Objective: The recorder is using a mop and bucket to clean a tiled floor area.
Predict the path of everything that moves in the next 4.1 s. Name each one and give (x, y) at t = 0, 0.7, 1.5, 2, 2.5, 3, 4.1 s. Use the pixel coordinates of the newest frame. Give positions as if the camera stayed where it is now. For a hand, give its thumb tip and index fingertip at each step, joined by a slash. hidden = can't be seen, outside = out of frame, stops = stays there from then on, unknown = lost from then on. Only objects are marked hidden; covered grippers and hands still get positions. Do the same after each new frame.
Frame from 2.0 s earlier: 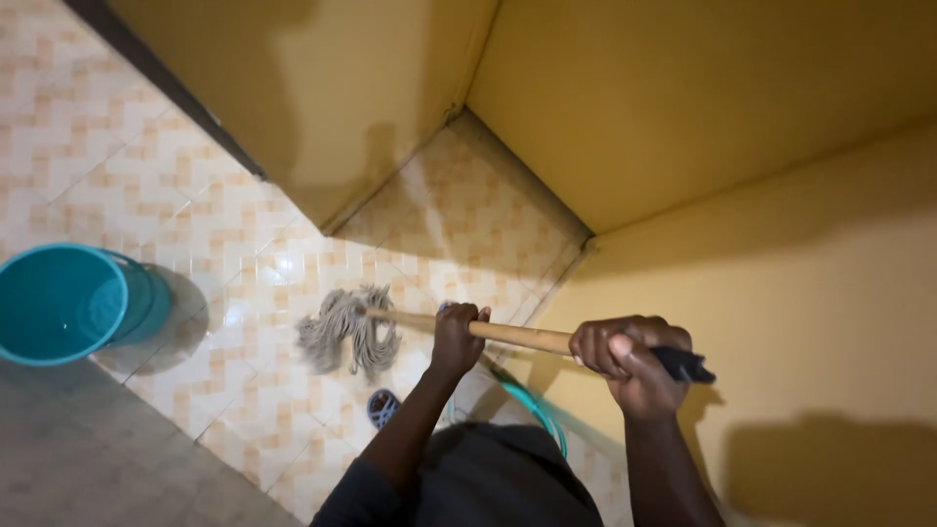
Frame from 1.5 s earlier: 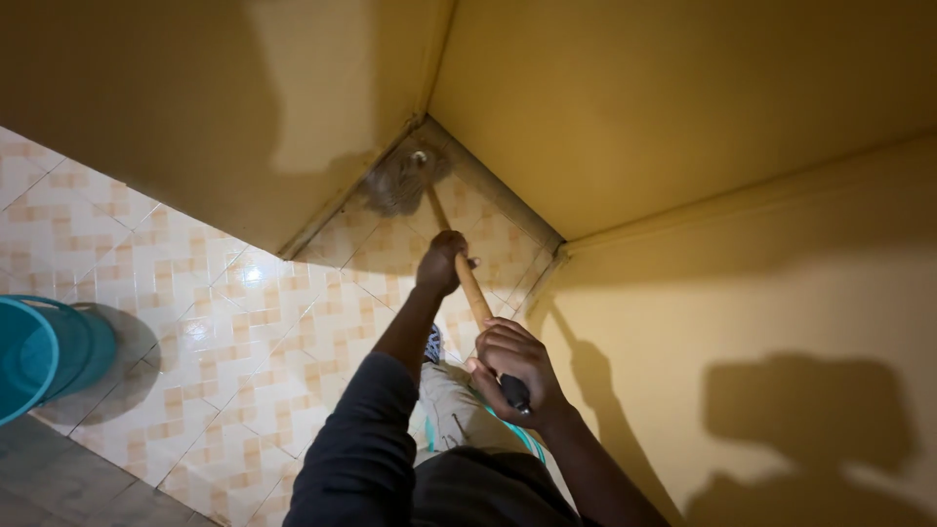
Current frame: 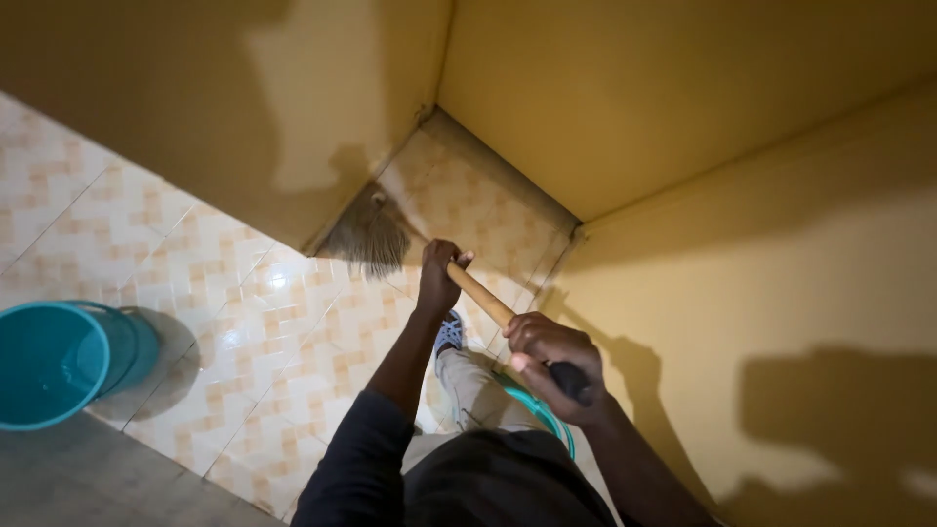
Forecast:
string mop with wooden handle: (460, 275) (524, 314) (466, 266) (516, 264) (519, 349) (386, 453) (420, 422)
left hand: (473, 254)/(460, 259) (539, 309)/(515, 312) (474, 261)/(462, 242) (523, 261)/(521, 245) (545, 333)/(520, 337) (420, 422)/(404, 428) (454, 364)/(441, 379)
right hand: (524, 360)/(536, 370) (577, 390)/(607, 416) (475, 361)/(488, 363) (516, 325)/(524, 342) (550, 414)/(572, 440) (470, 471)/(503, 502) (513, 503)/(534, 514)

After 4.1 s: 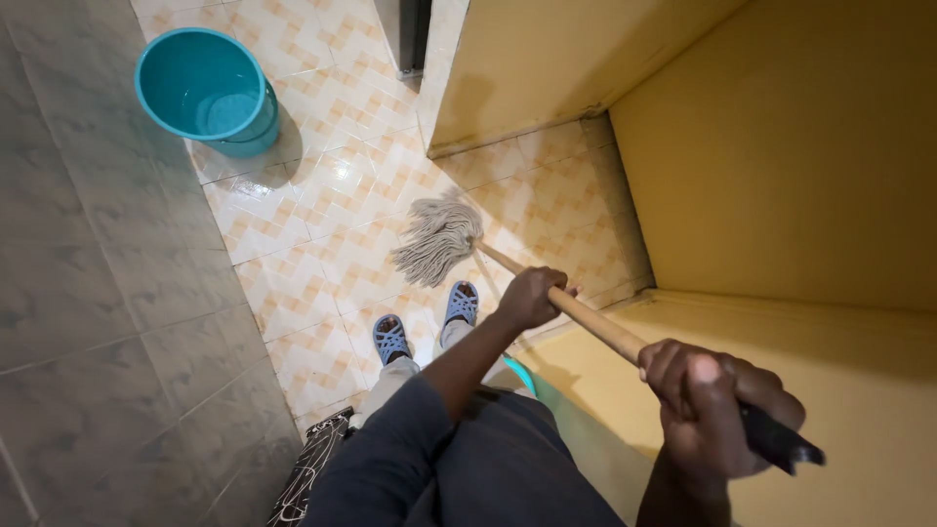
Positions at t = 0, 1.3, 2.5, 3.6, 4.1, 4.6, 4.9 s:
string mop with wooden handle: (564, 300) (318, 359) (598, 261) (589, 259) (605, 241) (595, 244) (584, 273)
left hand: (578, 288)/(553, 295) (338, 324)/(334, 345) (589, 259)/(583, 241) (583, 246)/(574, 242) (598, 234)/(600, 223) (588, 246)/(579, 241) (573, 267)/(562, 269)
right hand: (725, 365)/(724, 387) (362, 359)/(394, 385) (617, 337)/(622, 361) (620, 382)/(627, 398) (629, 371)/(638, 386) (639, 358)/(648, 374) (718, 397)/(709, 415)

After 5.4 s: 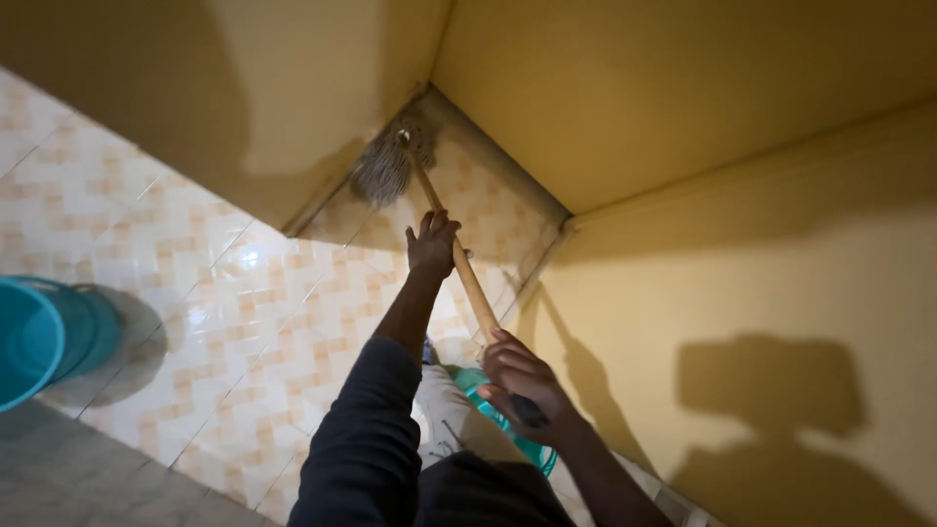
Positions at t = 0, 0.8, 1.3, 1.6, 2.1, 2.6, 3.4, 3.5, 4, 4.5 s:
string mop with wooden handle: (461, 261) (482, 393) outside outside (477, 466) (562, 464) outside outside outside outside
left hand: (469, 252)/(459, 230) (511, 372)/(486, 370) (379, 479)/(359, 492) (365, 489)/(349, 514) (476, 399)/(462, 413) (546, 400)/(528, 412) (325, 510)/outside (322, 523)/outside (420, 507)/(419, 525) (519, 485)/(509, 492)
right hand: (484, 381)/(500, 386) outside outside outside outside outside outside outside outside outside

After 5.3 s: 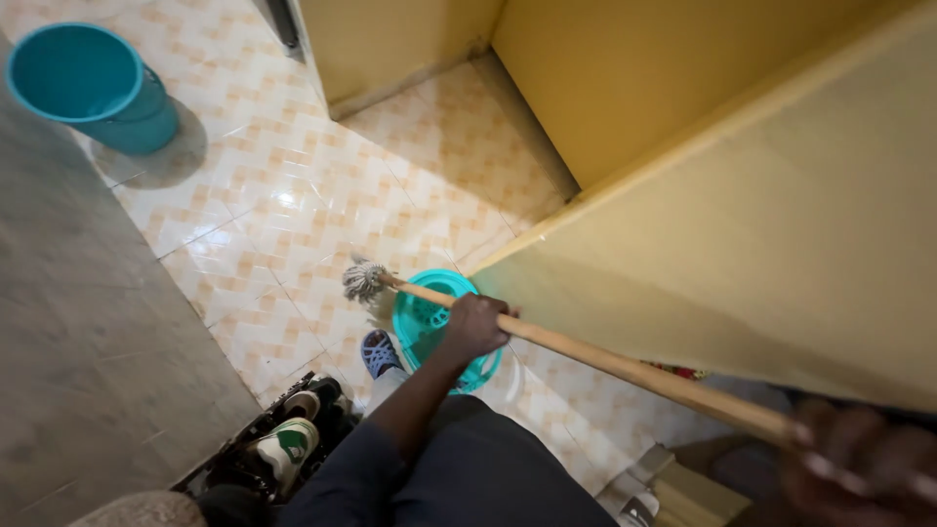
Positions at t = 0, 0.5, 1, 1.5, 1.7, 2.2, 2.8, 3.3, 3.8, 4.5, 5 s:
string mop with wooden handle: (524, 329) (618, 448) (611, 439) (597, 419) (611, 426) (675, 405) (689, 383) (653, 379) (677, 385) (695, 384) (691, 389)
left hand: (521, 317)/(500, 326) (668, 478)/(652, 471) (598, 420)/(577, 420) (543, 417)/(526, 384) (537, 415)/(519, 387) (494, 390)/(484, 391) (498, 397)/(486, 399) (498, 393)/(486, 395) (495, 392)/(484, 395) (506, 391)/(494, 394) (662, 382)/(642, 363)
right hand: (895, 504)/(878, 474) outside (682, 479)/(672, 489) (577, 408)/(574, 401) (574, 410)/(570, 402) (628, 392)/(622, 385) (662, 370)/(652, 367) (603, 369)/(600, 369) (638, 379)/(636, 374) (665, 368)/(665, 384) outside

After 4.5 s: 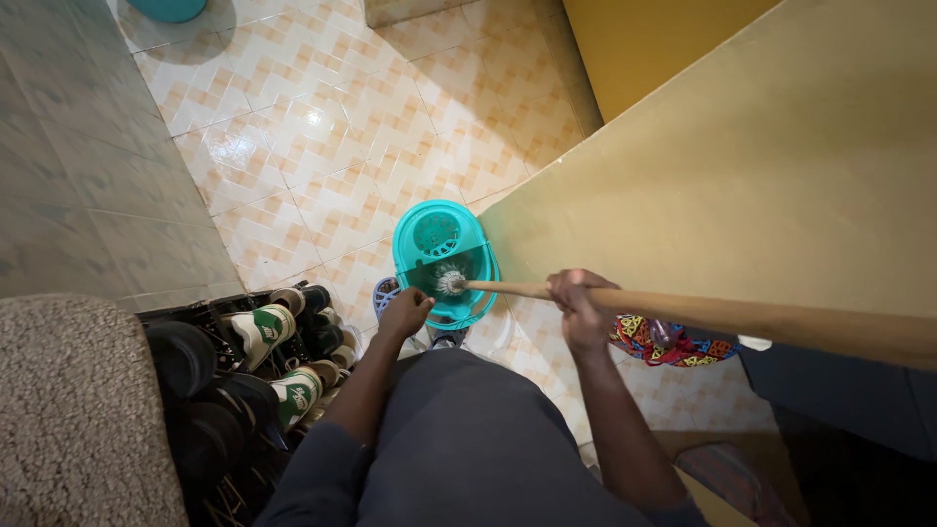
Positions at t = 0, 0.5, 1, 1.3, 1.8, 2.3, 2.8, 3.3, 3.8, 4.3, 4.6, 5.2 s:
string mop with wooden handle: (593, 297) (574, 287) (590, 261) (576, 260) (564, 271) (559, 266) (547, 262) (545, 269) (556, 286) (545, 272) (539, 264) (533, 249)
left hand: (433, 300)/(423, 302) (567, 296)/(554, 275) (595, 256)/(580, 259) (564, 252)/(547, 251) (555, 281)/(546, 274) (563, 264)/(537, 270) (547, 270)/(535, 276) (543, 282)/(537, 281) (543, 292)/(538, 290) (542, 284)/(535, 286) (536, 257)/(523, 271) (533, 248)/(522, 264)
right hand: (567, 275)/(563, 292) outside/(858, 349) outside/(921, 312) (773, 284)/(824, 277) (826, 345)/(753, 347) (925, 386)/(821, 369) (861, 347)/(839, 356) (711, 336)/(800, 356) (601, 282)/(608, 305) (728, 310)/(728, 320) (826, 281)/(758, 329) (769, 226)/(747, 275)

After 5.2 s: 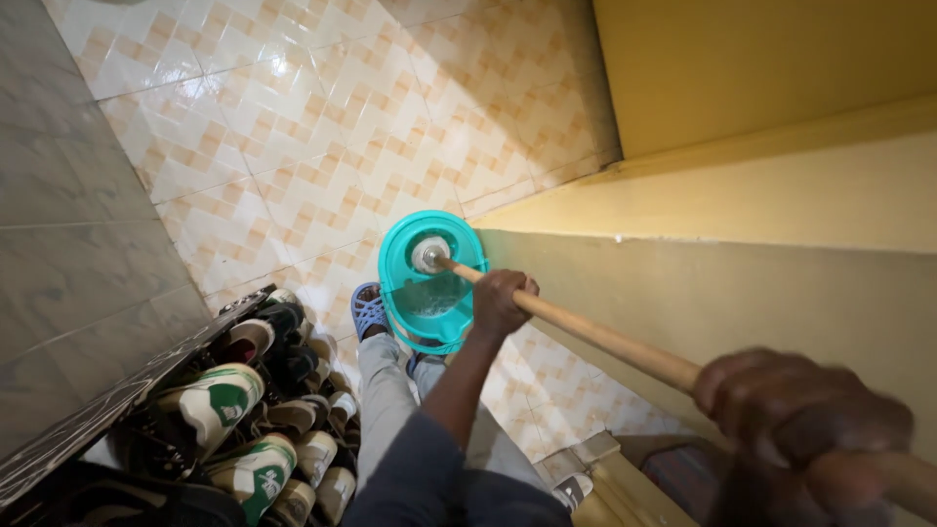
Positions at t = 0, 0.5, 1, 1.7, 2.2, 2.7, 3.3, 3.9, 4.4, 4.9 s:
string mop with wooden handle: (542, 307) (534, 292) (534, 297) (580, 364) outside outside outside outside outside outside
left hand: (531, 276)/(518, 293) (528, 260)/(516, 277) (530, 281)/(517, 287) (567, 308)/(546, 290) outside outside outside outside outside outside
right hand: (893, 445)/(818, 444) (763, 443)/(796, 447) (765, 449)/(747, 490) outside unknown

